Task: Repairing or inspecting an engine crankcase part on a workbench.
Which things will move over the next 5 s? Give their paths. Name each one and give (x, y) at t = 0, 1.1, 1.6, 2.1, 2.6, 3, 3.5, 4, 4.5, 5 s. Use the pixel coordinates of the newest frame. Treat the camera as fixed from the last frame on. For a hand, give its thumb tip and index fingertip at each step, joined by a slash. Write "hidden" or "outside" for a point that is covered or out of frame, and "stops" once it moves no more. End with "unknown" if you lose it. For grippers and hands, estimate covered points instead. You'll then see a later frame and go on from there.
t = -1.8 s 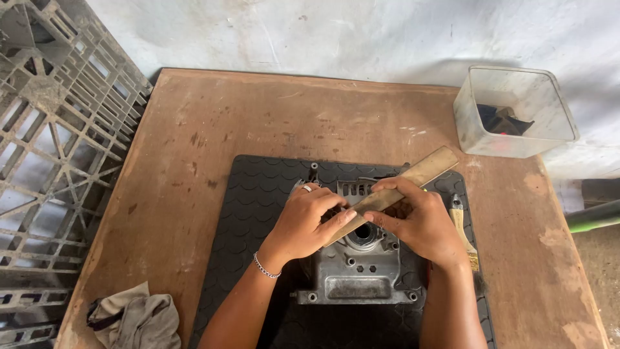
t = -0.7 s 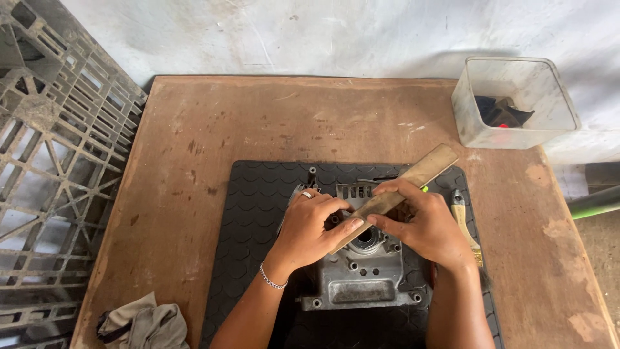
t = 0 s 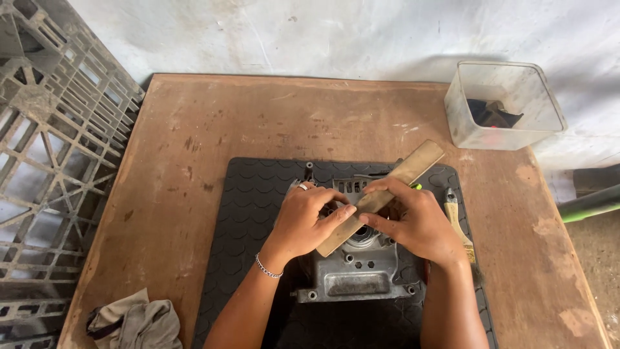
flat wooden stick: (381, 198) (397, 194) (396, 192) (395, 196) (383, 196) (401, 188) (393, 201) (405, 196) stops
right hand: (366, 220)/(365, 193) (378, 217)/(378, 187) (375, 216)/(377, 189) (380, 220)/(378, 195) (369, 218)/(367, 184) (380, 210)/(385, 182) (375, 224)/(373, 198) (389, 216)/(391, 189) (386, 221)/(384, 190) (383, 221)/(384, 190)

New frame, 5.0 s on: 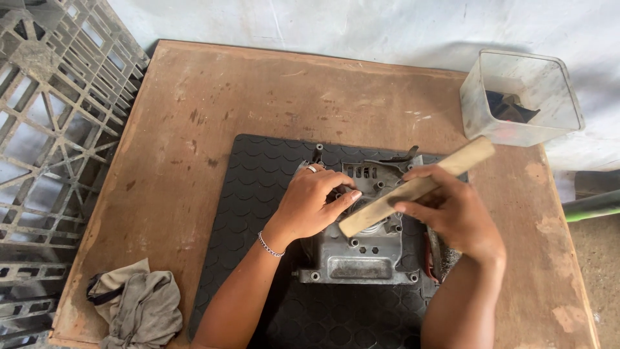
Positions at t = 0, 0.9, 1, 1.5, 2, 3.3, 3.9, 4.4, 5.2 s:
right hand: (393, 210)/(397, 178) (402, 209)/(404, 177) (402, 208)/(403, 178) (383, 207)/(384, 176) (386, 202)/(391, 174) (387, 204)/(393, 173) (388, 218)/(390, 186) (388, 205)/(392, 175) (389, 202)/(393, 170)

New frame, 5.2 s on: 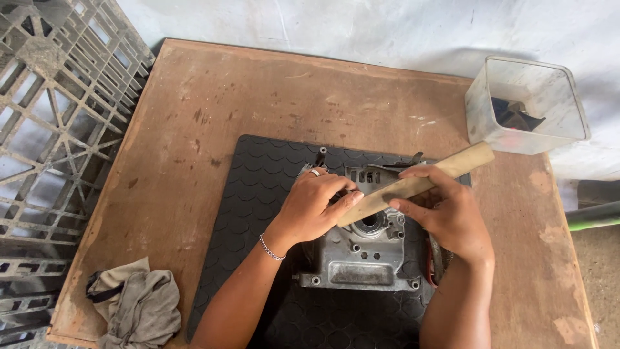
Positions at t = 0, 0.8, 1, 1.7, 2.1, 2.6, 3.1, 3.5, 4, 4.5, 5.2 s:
flat wooden stick: (415, 185) (389, 198) (412, 182) (398, 194) (402, 192) (414, 186) (408, 193) (428, 194) (418, 189) (388, 188) (393, 195)
right hand: (393, 207)/(398, 175) (378, 216)/(378, 189) (385, 207)/(390, 179) (382, 213)/(385, 187) (383, 213)/(385, 185) (390, 207)/(394, 178) (390, 214)/(391, 184) (413, 216)/(417, 188) (406, 212)/(406, 170) (386, 223)/(379, 185) (386, 230)/(377, 202)

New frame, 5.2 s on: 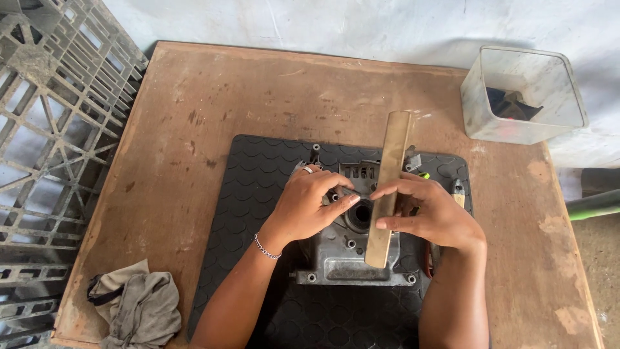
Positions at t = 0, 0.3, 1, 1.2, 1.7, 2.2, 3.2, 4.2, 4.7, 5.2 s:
flat wooden stick: (387, 189) (398, 171) (412, 160) (401, 168) (399, 160) (406, 174) (400, 183) (409, 180) (413, 172) (424, 168)
right hand: (382, 224)/(372, 196) (381, 210)/(377, 182) (384, 204)/(390, 173) (378, 205)/(382, 176) (366, 196)/(376, 165) (368, 202)/(376, 176) (370, 213)/(375, 187) (378, 213)/(381, 187) (375, 204)/(381, 178) (378, 199)/(386, 168)

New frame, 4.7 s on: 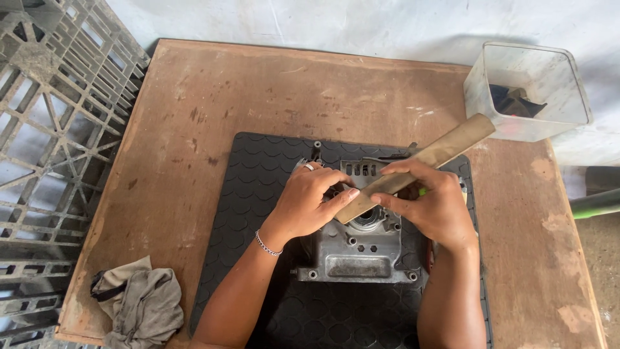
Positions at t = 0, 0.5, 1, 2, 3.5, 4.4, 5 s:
flat wooden stick: (415, 169) (426, 164) (409, 170) (396, 175) (383, 188) (391, 183) (400, 175)
left hand: (356, 195)/(353, 186) (357, 195)/(353, 186) (355, 196)/(353, 187) (355, 192)/(350, 187) (340, 182)/(353, 178) stops
right hand: (376, 201)/(382, 175) (380, 196)/(388, 165) (368, 199)/(377, 173) (358, 209)/(366, 182) (359, 221)/(357, 193) (360, 213)/(359, 189) (365, 205)/(368, 179)

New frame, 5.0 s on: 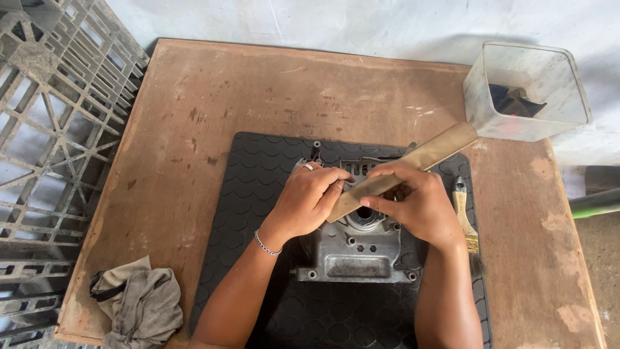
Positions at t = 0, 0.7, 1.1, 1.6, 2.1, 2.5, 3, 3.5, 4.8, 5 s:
flat wooden stick: (401, 174) (401, 173) (401, 175) (391, 182) (373, 196) (378, 191) (392, 182) (378, 193) (401, 176) (380, 197)
right hand: (366, 203)/(369, 177) (363, 202)/(370, 176) (365, 207)/(370, 183) (362, 211)/(363, 186) (350, 229)/(348, 201) (353, 225)/(351, 199) (357, 214)/(360, 186) (352, 224)/(350, 198) (367, 205)/(373, 177) (357, 235)/(355, 206)

